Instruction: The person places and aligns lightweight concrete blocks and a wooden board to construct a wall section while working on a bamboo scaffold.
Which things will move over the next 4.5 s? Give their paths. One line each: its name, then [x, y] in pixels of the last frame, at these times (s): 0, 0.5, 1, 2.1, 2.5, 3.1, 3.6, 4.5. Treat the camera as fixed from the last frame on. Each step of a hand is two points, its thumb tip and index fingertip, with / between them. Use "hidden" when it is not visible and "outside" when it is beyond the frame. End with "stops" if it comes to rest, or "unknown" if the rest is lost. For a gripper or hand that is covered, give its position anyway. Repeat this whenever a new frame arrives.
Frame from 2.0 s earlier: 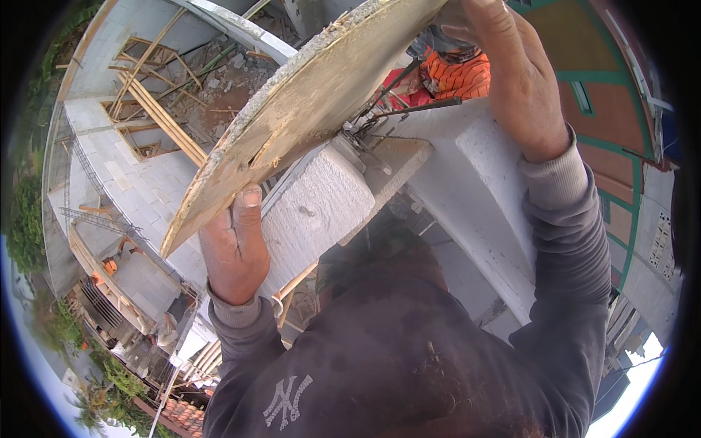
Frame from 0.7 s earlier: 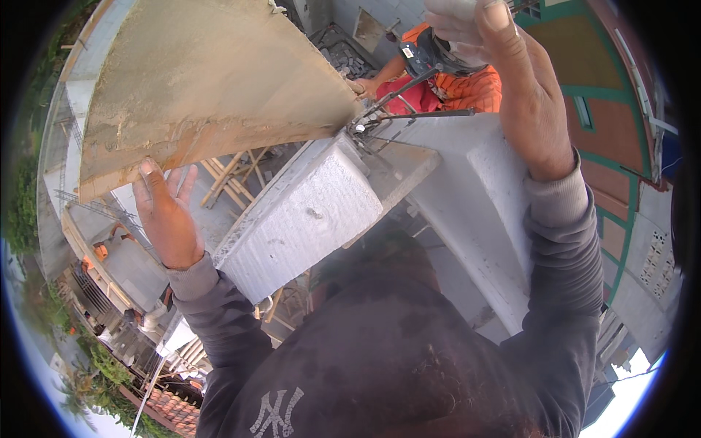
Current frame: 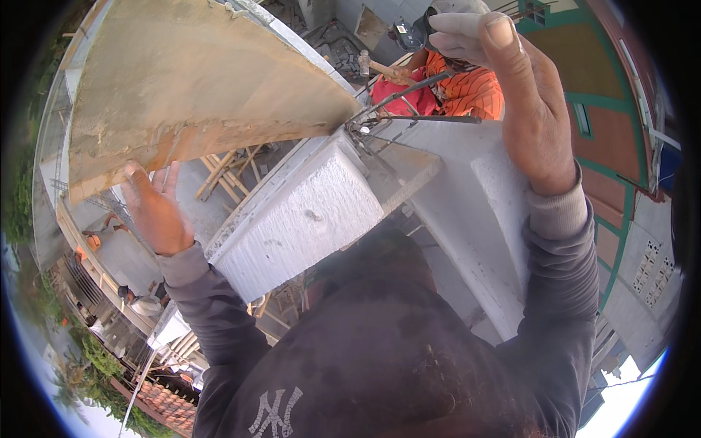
plywood board: [192, 77] [194, 74] [199, 74] [202, 77] [206, 67] [210, 68] [221, 74] [217, 75]
left hand: [127, 165]/[134, 161] [129, 160]/[130, 160] [134, 154]/[139, 148] [133, 161]/[135, 152] [138, 160]/[149, 148] [140, 157]/[151, 146] [152, 156]/[158, 140] [153, 157]/[161, 142]
right hand: [495, 7]/[443, 29] [491, 7]/[441, 27] [488, 20]/[439, 35] [468, 10]/[441, 75] outside/[449, 70] outside/[465, 78] [488, 2]/[463, 77] outside/[431, 63]

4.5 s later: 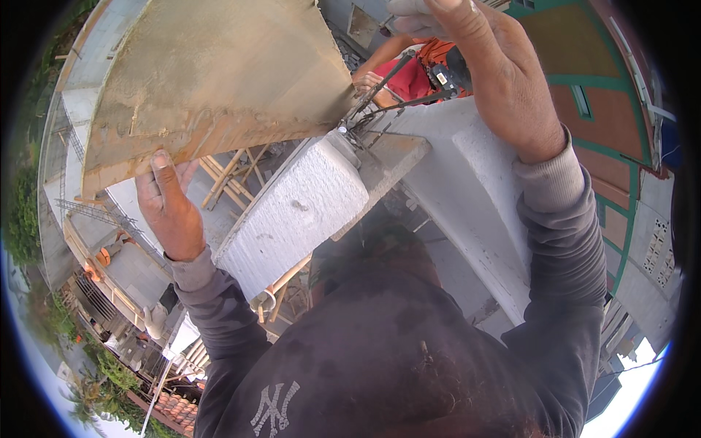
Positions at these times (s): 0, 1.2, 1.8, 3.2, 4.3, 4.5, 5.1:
plywood board: [214, 77] [333, 112] [371, 138] [370, 125] [368, 144] stops
left hand: [156, 158]/[163, 144] [356, 241]/[287, 173] [329, 223]/[289, 177] [340, 230]/[290, 177] [311, 217]/[288, 182] stops
right hand: outside/[414, 39] outside/[444, 4] [585, 26]/[467, 34] outside/[459, 11] [566, 22]/[455, 29] [590, 37]/[460, 28] [599, 44]/[465, 24]

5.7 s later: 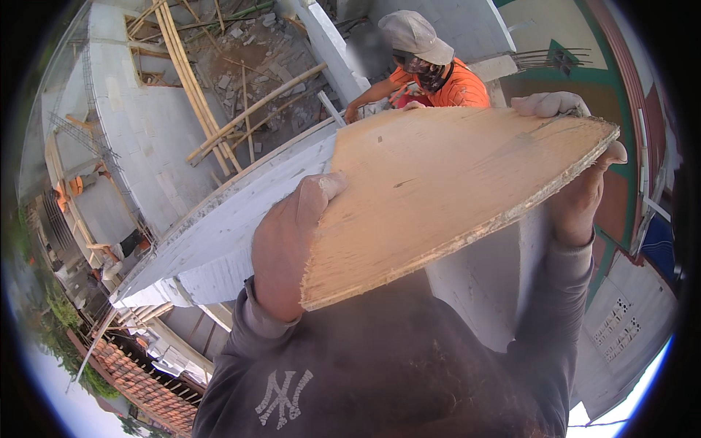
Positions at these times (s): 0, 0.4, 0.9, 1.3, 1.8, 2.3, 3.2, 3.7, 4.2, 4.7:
plywood board: [438, 186] [436, 157] [427, 141] [430, 123] [395, 103] [386, 98] [413, 116] [423, 106] [385, 103] [369, 90]
left hand: [360, 247]/[339, 184] [368, 249]/[344, 182] [358, 243]/[329, 179] [346, 239]/[315, 189] [323, 214]/[277, 178] [311, 205]/[263, 174] [352, 220]/[306, 158] [352, 219]/[311, 153] [313, 204]/[266, 171] [300, 195]/[248, 161]
right hand: [621, 157]/[541, 109] [607, 135]/[535, 92] [616, 125]/[535, 78] [573, 106]/[502, 78] [552, 75]/[477, 59] [552, 71]/[474, 54] [554, 80]/[499, 50] [556, 76]/[495, 48] [555, 75]/[478, 52] [565, 76]/[479, 46]

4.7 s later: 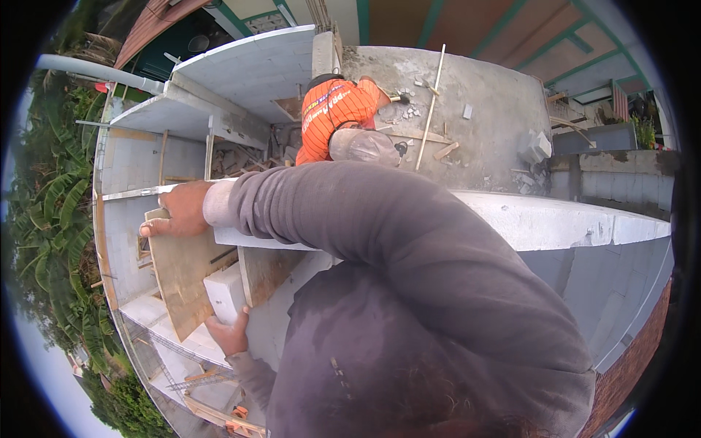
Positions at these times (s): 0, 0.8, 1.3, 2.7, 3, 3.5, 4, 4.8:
plywood board: [186, 268] [185, 265] [188, 264] [200, 250] stops
left hand: [245, 307]/[221, 314] [243, 305]/[220, 311] [247, 304]/[225, 310] [253, 297]/[220, 287] [250, 296]/[219, 287] [250, 298]/[214, 283] [251, 296]/[218, 285] [250, 297]/[219, 287]
right hand: [145, 234]/[174, 210] [144, 232]/[173, 207] [147, 229]/[178, 203] [160, 191]/[183, 179] [157, 183]/[182, 176] [156, 189]/[181, 178] stops

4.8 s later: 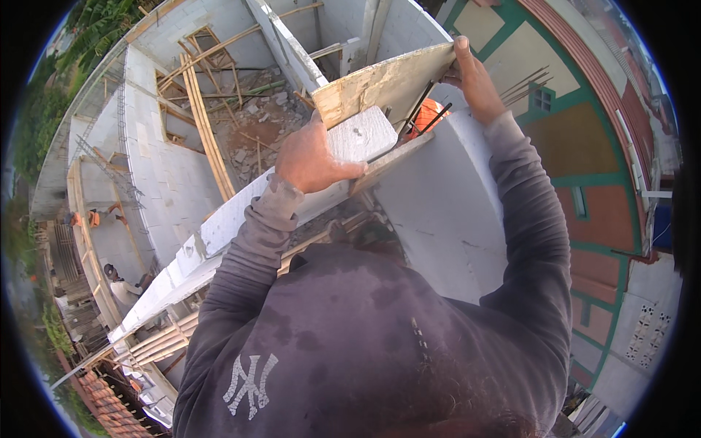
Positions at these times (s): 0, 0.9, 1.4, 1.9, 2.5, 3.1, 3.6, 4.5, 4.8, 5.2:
plywood board: [386, 88] [397, 89] [395, 111] [401, 115] [401, 115] [397, 116] [398, 116] [374, 94] [381, 86] [376, 90]
left hand: [362, 165]/[336, 123] [363, 165]/[332, 125] [370, 176]/[342, 134] [369, 181]/[346, 137] [365, 175]/[343, 136] [365, 173]/[342, 136] [362, 175]/[342, 136] [360, 172]/[336, 144] [359, 169]/[341, 138] [357, 169]/[338, 130]
right hand: [465, 39]/[438, 52] [478, 42]/[449, 56] [500, 48]/[458, 64] [510, 51]/[462, 65] [514, 53]/[462, 66] [511, 52]/[459, 65] [508, 51]/[461, 66] [462, 43]/[438, 55] [450, 42]/[432, 42] [442, 51]/[429, 38]

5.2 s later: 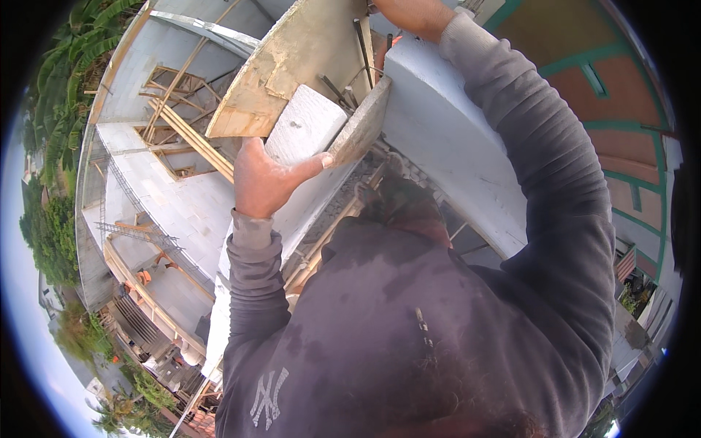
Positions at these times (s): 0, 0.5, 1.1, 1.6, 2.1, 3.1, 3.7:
plywood board: [296, 66] [303, 65] [322, 78] [324, 63] [313, 40] [330, 34] [324, 47]
left hand: [320, 158]/[285, 124] [252, 126]/[259, 118] [297, 105]/[294, 119] [294, 103]/[291, 119] [265, 61]/[293, 82] [263, 90]/[308, 86] [285, 117]/[315, 91]
right hand: outside outside outside/[362, 2] outside outside outside outside

